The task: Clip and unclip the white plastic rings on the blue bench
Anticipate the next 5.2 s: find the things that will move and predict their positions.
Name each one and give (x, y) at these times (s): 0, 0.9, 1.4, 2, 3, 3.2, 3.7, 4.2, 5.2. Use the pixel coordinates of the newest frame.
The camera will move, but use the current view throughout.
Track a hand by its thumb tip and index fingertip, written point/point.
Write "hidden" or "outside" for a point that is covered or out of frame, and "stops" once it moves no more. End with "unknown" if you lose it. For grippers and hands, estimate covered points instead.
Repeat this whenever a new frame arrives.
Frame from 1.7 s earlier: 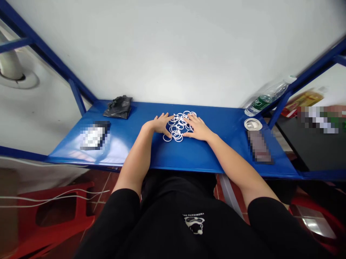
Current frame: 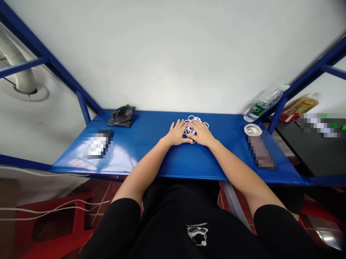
pile of white plastic rings: (192, 129) (194, 129) (194, 128) (190, 128) (192, 122) (189, 122) (191, 119) stops
left hand: (193, 141)/(188, 122) (192, 138)/(188, 123) (191, 138)/(186, 122) (184, 137)/(180, 120) (188, 134)/(186, 132) (189, 135)/(188, 132) (192, 138)/(192, 131) (189, 136)/(190, 130) (188, 133)/(188, 130)
right hand: (187, 134)/(188, 122) (191, 130)/(193, 120) (190, 134)/(192, 123) (191, 141)/(192, 121) (192, 134)/(192, 130) (195, 129)/(195, 126) (197, 130)/(200, 130) (193, 135)/(192, 129) (203, 113)/(204, 112)

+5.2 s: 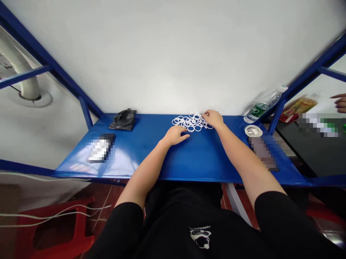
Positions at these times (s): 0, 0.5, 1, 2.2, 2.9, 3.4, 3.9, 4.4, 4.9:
white plastic ring: hidden (200, 117) (190, 130) (181, 132) (174, 145) stops
white plastic ring: hidden hidden hidden (207, 123) (195, 132) (191, 136) (191, 131) (187, 141) (181, 148)
left hand: (189, 135)/(189, 132) (189, 135)/(188, 132) (192, 133)/(192, 126) (188, 133)/(181, 136) (192, 134)/(192, 127) (191, 134)/(187, 135) (191, 132)/(185, 134) (190, 143)/(186, 140) (193, 142)/(184, 143)
right hand: (203, 115)/(204, 115) (201, 118)/(199, 118) (191, 133)/(192, 134) (208, 125)/(204, 121) (195, 131)/(194, 130) (193, 134)/(193, 133) (195, 132)/(189, 130) (201, 127)/(198, 124) (195, 133)/(190, 131)

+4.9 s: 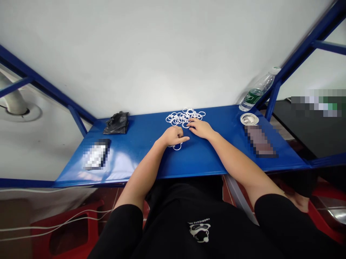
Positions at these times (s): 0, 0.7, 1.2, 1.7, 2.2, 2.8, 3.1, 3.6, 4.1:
white plastic ring: (186, 124) (182, 128) (184, 128) (184, 128) (186, 128) (178, 128) (177, 133) (177, 140) (177, 140)
left hand: (189, 138)/(179, 140) (181, 126)/(181, 128) (185, 130)/(183, 132) (185, 129)/(184, 131) (186, 130)/(184, 132) (175, 126)/(182, 123) (183, 132)/(184, 132) (183, 130)/(185, 128) (184, 129)/(185, 129)
right hand: (190, 128)/(185, 127) (185, 128)/(182, 129) (187, 129)/(184, 129) (187, 130)/(184, 129) (188, 129)/(185, 129) (193, 121)/(190, 119) (193, 123)/(190, 121) (189, 129)/(185, 128) (190, 128)/(188, 129)

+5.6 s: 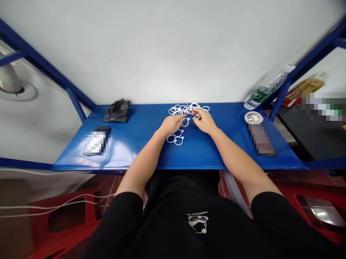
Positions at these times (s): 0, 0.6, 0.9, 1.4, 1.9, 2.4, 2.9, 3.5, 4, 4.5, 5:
white plastic ring: (185, 122) (175, 137) stops
white plastic ring: hidden (195, 118) (194, 122) (188, 120) (190, 122) (188, 123) (188, 124) (186, 123) (187, 124) (186, 128) (191, 130)
left hand: (183, 119)/(186, 118) (189, 129)/(188, 126) (187, 125)/(187, 123) (187, 123)/(185, 126) (185, 122)/(185, 125) (186, 121)/(187, 124) (186, 121)/(186, 124) (186, 122)/(184, 125) (189, 124)/(186, 126) (189, 127)/(181, 128) (192, 130)/(192, 126)
right hand: (194, 119)/(190, 112) (200, 118)/(197, 117) (196, 122)/(196, 122) (190, 121)/(190, 121) (189, 121)/(187, 119) (193, 122)/(190, 123) (190, 123)/(189, 125) (189, 123)/(189, 125) (192, 123)/(191, 127) (204, 115)/(200, 109) (202, 119)/(199, 113)

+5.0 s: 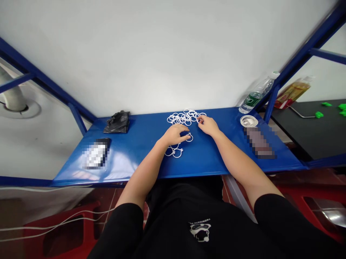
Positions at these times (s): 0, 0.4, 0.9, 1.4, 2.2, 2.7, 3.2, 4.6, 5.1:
white plastic ring: (200, 120) (196, 119) (185, 127) (185, 130) (179, 129) (183, 141) stops
white plastic ring: hidden hidden hidden hidden (188, 124) (189, 130) (189, 131) (188, 132) (187, 134)
left hand: (191, 137)/(190, 133) (190, 134)/(191, 132) (186, 127)/(182, 133) (185, 126)/(182, 132) (183, 127)/(180, 129) (186, 128)/(179, 136) (186, 130)/(186, 131) (187, 131)/(186, 135) (186, 129)/(184, 135)
right hand: (200, 125)/(196, 120) (197, 121)/(195, 118) (188, 127)/(185, 126) (189, 130)/(185, 131) (193, 129)/(184, 121) (192, 129)/(186, 127) (190, 129)/(187, 127) (191, 130)/(188, 130) (200, 119)/(197, 113)

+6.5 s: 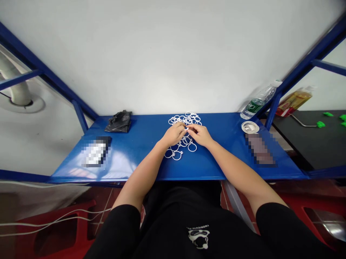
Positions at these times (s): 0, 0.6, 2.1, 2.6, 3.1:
white plastic ring: hidden hidden hidden (195, 126) (186, 131)
left hand: (186, 130)/(185, 133) (187, 131)/(187, 133) (189, 134)/(187, 137) (189, 135)/(180, 140) (186, 133)/(187, 127)
right hand: (188, 131)/(185, 127) (195, 126)/(191, 126) (192, 132)/(188, 133) (198, 129)/(192, 124) (189, 132)/(184, 132)

